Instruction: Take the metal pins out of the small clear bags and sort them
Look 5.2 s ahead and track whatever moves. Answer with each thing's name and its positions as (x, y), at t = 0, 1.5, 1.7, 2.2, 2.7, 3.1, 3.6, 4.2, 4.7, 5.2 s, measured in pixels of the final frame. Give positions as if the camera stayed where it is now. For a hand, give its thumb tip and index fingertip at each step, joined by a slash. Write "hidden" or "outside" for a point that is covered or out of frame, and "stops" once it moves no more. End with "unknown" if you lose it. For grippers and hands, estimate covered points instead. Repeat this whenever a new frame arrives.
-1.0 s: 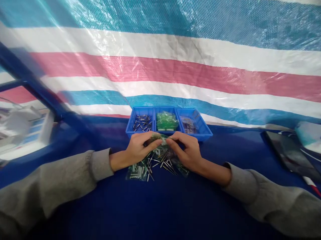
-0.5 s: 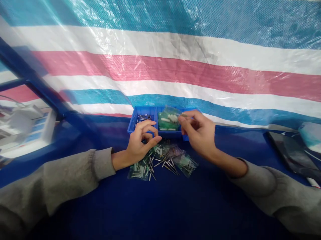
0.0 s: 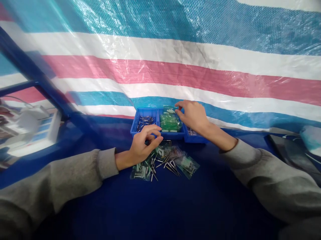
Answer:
small clear bag of metal pins: hidden (170, 151) (170, 148) (167, 140) (168, 141) (167, 146) (167, 147) (167, 149) (167, 143) (168, 146)
left hand: (161, 139)/(160, 129) (159, 139)/(161, 132) (159, 137)/(163, 131) (165, 140)/(165, 140) (167, 143)/(167, 141) (165, 145)/(165, 145) (166, 146)/(165, 146) (166, 147)/(165, 147) (166, 143)/(165, 143) (167, 145)/(164, 146)
right hand: (177, 110)/(174, 108) (177, 151)/(180, 158) (173, 143)/(172, 146) (171, 140)/(171, 139) (171, 142)/(171, 144) (169, 144)/(170, 147) (169, 145)/(170, 150) (170, 146)/(173, 151) (169, 144)/(170, 146) (169, 146)/(172, 149)

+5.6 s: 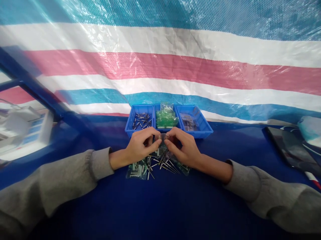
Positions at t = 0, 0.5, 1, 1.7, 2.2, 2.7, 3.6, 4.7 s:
right hand: (166, 141)/(167, 143) (166, 143)/(171, 148) (165, 144)/(170, 149) (166, 143)/(169, 146) (166, 142)/(169, 147) (166, 141)/(167, 145) (168, 140)/(166, 143) (167, 139)/(164, 140)

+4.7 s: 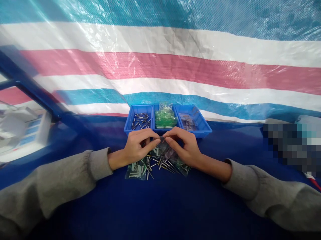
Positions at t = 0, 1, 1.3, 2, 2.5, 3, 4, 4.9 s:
right hand: (166, 139)/(163, 140) (167, 138)/(167, 142) (165, 139)/(165, 141) (163, 141)/(164, 143) (163, 144)/(165, 147) (164, 144)/(166, 147) (165, 143)/(169, 149) (165, 143)/(170, 150)

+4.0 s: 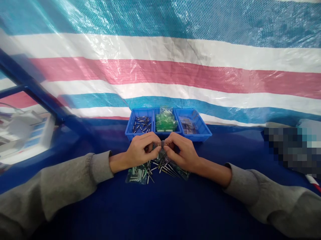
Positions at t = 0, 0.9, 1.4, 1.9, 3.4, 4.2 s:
small clear bag of metal pins: (162, 147) (161, 146) (161, 143) (161, 142) (184, 115) (188, 122)
left hand: (161, 147)/(160, 147) (161, 147)/(160, 147) (160, 144)/(160, 144) (160, 143)/(158, 145) (157, 140)/(156, 128) (154, 138)/(156, 130)
right hand: (165, 146)/(169, 152) (165, 146)/(170, 153) (164, 147)/(165, 149) (164, 144)/(165, 146) (186, 111)/(188, 114) (158, 177)/(159, 179)

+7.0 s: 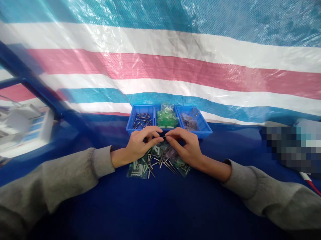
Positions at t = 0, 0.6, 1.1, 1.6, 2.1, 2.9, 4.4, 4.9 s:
left hand: (163, 141)/(161, 131) (162, 137)/(160, 137) (162, 138)/(160, 138) (160, 137)/(158, 139) (157, 135)/(160, 138) (158, 135)/(159, 138) (161, 139)/(161, 131) (161, 136)/(162, 136)
right hand: (168, 137)/(166, 138) (174, 134)/(171, 135) (173, 134)/(172, 138) (176, 133)/(176, 139) (175, 134)/(175, 141) (175, 135)/(174, 139) (173, 134)/(171, 137) (170, 136)/(167, 138)

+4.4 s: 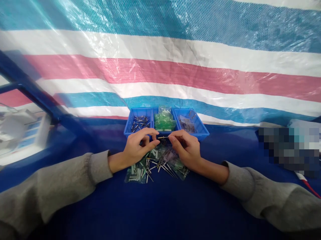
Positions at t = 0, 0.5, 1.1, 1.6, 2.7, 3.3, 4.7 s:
left hand: (159, 142)/(160, 135) (159, 140)/(160, 139) (155, 138)/(160, 137) (155, 137)/(161, 134) (160, 141)/(161, 135) (159, 138)/(159, 136) (162, 145)/(160, 137)
right hand: (172, 137)/(169, 141) (169, 140)/(166, 141) (165, 142)/(166, 146) (167, 141)/(167, 144) (165, 144)/(164, 143) (168, 139)/(167, 139) (165, 142)/(162, 142)

